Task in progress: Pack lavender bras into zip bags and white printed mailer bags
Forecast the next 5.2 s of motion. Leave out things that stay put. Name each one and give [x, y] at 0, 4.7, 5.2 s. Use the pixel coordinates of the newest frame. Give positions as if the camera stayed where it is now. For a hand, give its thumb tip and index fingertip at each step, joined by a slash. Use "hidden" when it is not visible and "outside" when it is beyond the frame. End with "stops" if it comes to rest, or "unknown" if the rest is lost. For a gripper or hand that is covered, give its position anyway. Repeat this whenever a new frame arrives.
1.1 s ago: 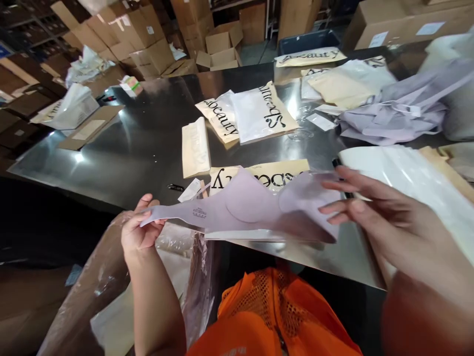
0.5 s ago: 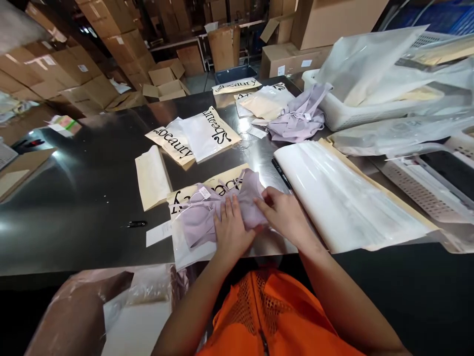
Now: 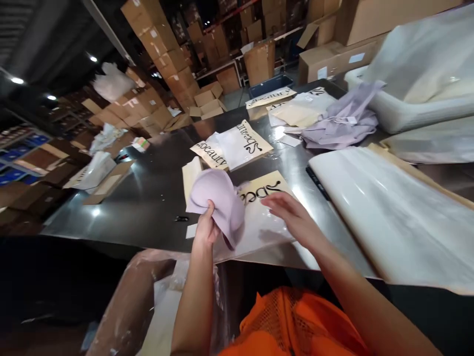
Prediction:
white zip bag with printed cream band: [252, 213] [267, 214] [287, 204]
left hand: [211, 200]/[219, 198] [268, 234]/[259, 247] [266, 254]/[280, 259]

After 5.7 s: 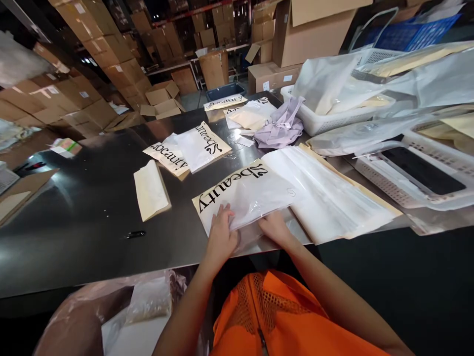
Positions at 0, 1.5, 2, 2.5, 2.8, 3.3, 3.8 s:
white zip bag with printed cream band: [244, 198] [238, 214] [239, 215] [233, 219] [233, 218] [240, 219] [238, 224]
left hand: [230, 231]/[236, 216] [173, 244]/[172, 262] [203, 251]/[205, 270] [205, 252]/[212, 271] [211, 247]/[215, 270] [216, 241]/[219, 265] [204, 246]/[211, 265]
right hand: [250, 211]/[249, 206] [294, 221]/[308, 243] [226, 240]/[219, 238] [167, 251]/[179, 251] [169, 270]/[168, 250] [185, 251]/[176, 261] [193, 271]/[184, 263]

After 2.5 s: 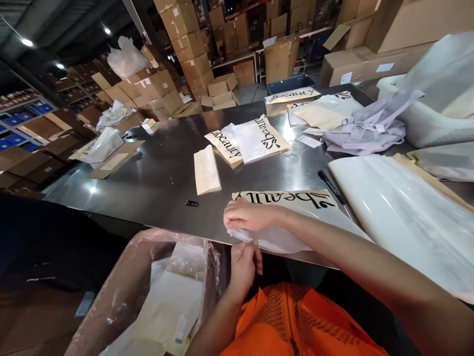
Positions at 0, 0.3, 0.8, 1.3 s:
left hand: [256, 241]/[260, 261] [262, 238]/[262, 261] [267, 234]/[265, 258] [254, 235]/[256, 255]
right hand: [224, 226]/[232, 230] [228, 242]/[225, 226] [240, 232]/[229, 238] [244, 252]/[236, 242]

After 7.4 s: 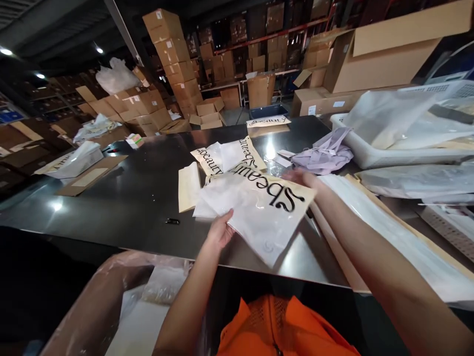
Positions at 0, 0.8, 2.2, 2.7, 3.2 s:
cream and clear zip bag: [259, 210] [258, 220] [253, 223] [270, 239] [273, 239]
white printed mailer bag: [211, 198] [222, 191] stops
left hand: [233, 211]/[234, 208] [239, 243]/[253, 224] unknown
right hand: [298, 161]/[295, 168] [305, 238]/[297, 240] [294, 246]/[305, 243] [321, 231]/[331, 226] [290, 259]/[306, 241]

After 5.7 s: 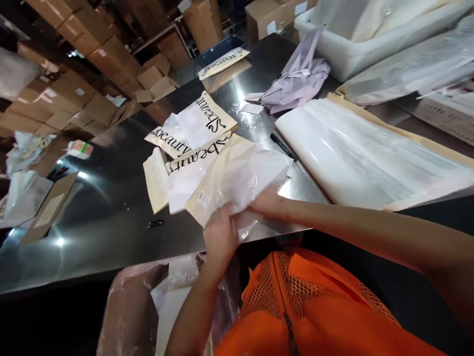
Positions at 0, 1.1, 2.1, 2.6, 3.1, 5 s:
cream and clear zip bag: [237, 183] [217, 191] hidden hidden [216, 157] [227, 167]
beige bra with tags: hidden [211, 189] hidden hidden [220, 170] [224, 196]
left hand: [227, 215]/[228, 202] [189, 204]/[196, 195] unknown
right hand: [241, 195]/[239, 191] [214, 179]/[212, 174] unknown

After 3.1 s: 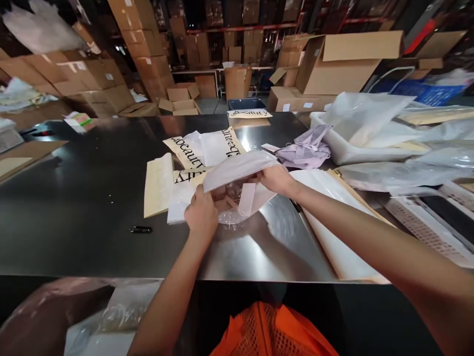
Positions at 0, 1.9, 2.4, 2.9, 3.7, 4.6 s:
cream and clear zip bag: [237, 183] [243, 195] [246, 192] [249, 190] [262, 193] [258, 197]
beige bra with tags: [236, 196] [233, 222] [242, 218] [252, 214] [267, 219] [265, 226]
left hand: [210, 200]/[209, 197] [211, 217]/[209, 206] unknown

